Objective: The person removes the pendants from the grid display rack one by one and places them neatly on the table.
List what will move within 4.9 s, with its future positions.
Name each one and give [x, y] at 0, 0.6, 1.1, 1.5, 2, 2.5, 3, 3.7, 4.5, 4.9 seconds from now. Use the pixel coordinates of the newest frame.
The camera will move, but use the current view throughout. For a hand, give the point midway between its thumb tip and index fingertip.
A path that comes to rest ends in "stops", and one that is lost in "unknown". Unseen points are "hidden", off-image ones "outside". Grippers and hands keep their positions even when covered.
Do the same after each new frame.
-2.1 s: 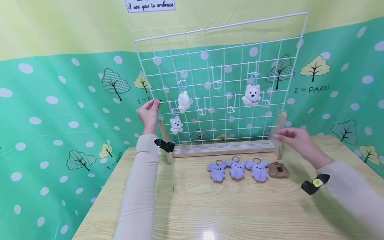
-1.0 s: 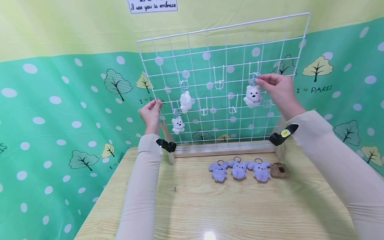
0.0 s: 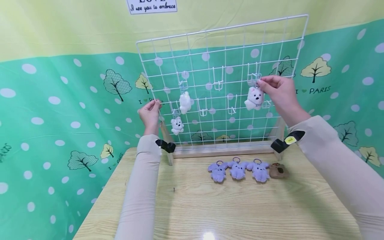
white plush dog keychain: [255, 98] [255, 117] [243, 141] [232, 164] [225, 186] [222, 195] stops
right hand: [256, 81] [256, 101] [244, 128] [232, 152] [224, 174] [220, 185] [221, 183] [221, 185] [206, 143] [194, 114]

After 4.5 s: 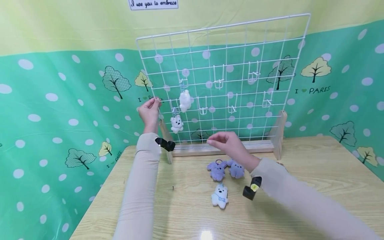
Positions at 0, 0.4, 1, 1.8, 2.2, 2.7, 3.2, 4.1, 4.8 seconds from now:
white plush dog keychain: [185, 101] [185, 101] [185, 101] [184, 101] [184, 101] [184, 103] [187, 111] [230, 155] [243, 188]
right hand: [206, 142] [194, 113] [182, 88] [178, 85] [179, 86] [178, 87] [182, 94] [227, 142] [240, 177]

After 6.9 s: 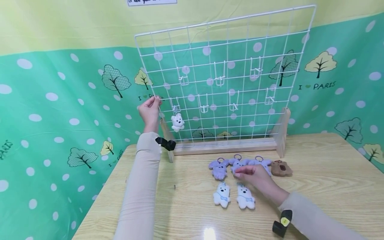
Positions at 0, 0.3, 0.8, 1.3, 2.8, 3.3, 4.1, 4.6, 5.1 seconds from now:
white plush dog keychain: [178, 121] [178, 121] [178, 121] [178, 121] [178, 121] [177, 125] [201, 139] [236, 163] [266, 182]
right hand: [234, 175] [222, 163] [194, 138] [179, 116] [173, 109] [171, 112] [196, 127] [234, 149] [269, 170]

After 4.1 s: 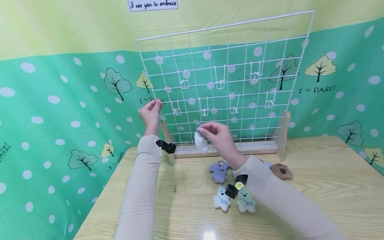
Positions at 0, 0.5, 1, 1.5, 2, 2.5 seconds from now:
white plush dog keychain: [201, 141] [236, 166] [266, 186] [284, 203] [277, 204] [273, 198]
right hand: [196, 130] [234, 152] [269, 174] [288, 192] [276, 191] [271, 188]

